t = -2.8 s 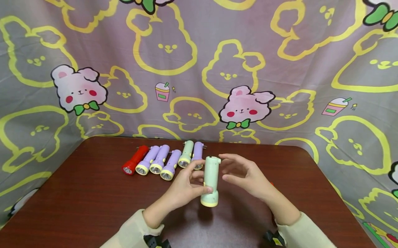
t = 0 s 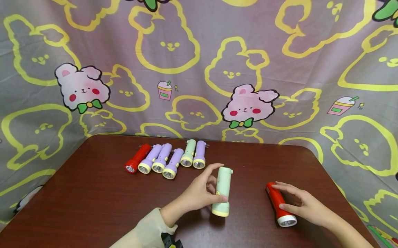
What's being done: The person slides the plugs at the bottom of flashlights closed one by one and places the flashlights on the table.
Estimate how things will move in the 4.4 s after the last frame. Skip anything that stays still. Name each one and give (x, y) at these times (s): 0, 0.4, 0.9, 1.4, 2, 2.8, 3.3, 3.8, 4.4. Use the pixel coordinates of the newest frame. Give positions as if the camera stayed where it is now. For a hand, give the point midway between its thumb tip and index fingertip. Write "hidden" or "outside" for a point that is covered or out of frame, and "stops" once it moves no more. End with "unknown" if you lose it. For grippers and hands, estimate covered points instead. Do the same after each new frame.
pale green flashlight: (223, 192) (235, 199) (244, 203) (253, 201) (260, 203) (263, 204) stops
left hand: (226, 182) (238, 190) (248, 194) (257, 193) (264, 195) (266, 195) (264, 195) (264, 195) (249, 186)

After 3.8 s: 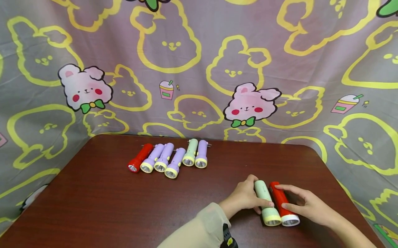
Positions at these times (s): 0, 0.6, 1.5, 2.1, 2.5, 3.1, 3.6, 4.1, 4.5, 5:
purple flashlight: (201, 154) (201, 154) (201, 154) (201, 154) (201, 154) (204, 154) (208, 156) (209, 157) (211, 157) (212, 153)
left hand: (267, 195) (251, 186) (217, 164) (202, 147) (202, 145) (205, 148) (210, 150) (212, 153) (213, 154) (213, 149)

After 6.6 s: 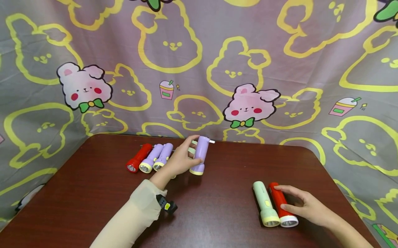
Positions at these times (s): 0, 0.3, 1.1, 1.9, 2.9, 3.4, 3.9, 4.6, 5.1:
purple flashlight: (200, 156) (196, 160) (193, 165) (193, 176) (199, 182) (206, 184) (210, 184) (210, 181) (212, 179)
left hand: (201, 148) (196, 152) (193, 159) (193, 170) (200, 176) (207, 178) (211, 177) (211, 174) (212, 171)
right hand: (278, 197) (278, 197) (278, 196) (277, 196) (266, 177) (246, 172) (226, 168) (215, 169) (215, 166)

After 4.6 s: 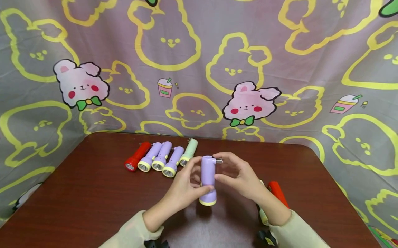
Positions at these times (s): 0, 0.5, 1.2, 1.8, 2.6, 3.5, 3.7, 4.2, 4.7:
purple flashlight: (208, 180) (210, 178) (210, 179) (210, 180) (211, 183) (214, 186) (214, 186) (211, 186) (207, 188)
right hand: (213, 168) (213, 166) (212, 166) (211, 167) (210, 169) (216, 171) (222, 170) (250, 173) (261, 185)

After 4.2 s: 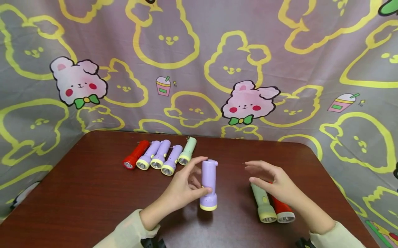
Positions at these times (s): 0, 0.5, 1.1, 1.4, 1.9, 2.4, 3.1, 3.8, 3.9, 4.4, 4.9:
purple flashlight: (209, 185) (206, 187) (211, 192) (216, 193) (224, 195) (232, 196) (243, 198) (247, 197) stops
left hand: (209, 174) (206, 177) (213, 182) (218, 183) (227, 184) (234, 186) (244, 189) (248, 188) stops
right hand: (248, 172) (259, 184) (259, 192) (257, 194) (257, 200) stops

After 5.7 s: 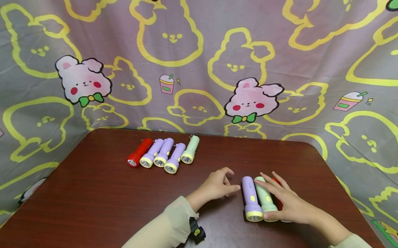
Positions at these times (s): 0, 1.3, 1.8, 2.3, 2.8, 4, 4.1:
pale green flashlight: (190, 149) (190, 149) (190, 149) (191, 150) (194, 151) (197, 152) (199, 155)
left hand: (236, 182) (193, 149) (191, 141) (193, 140) (198, 142) (203, 144) (204, 146)

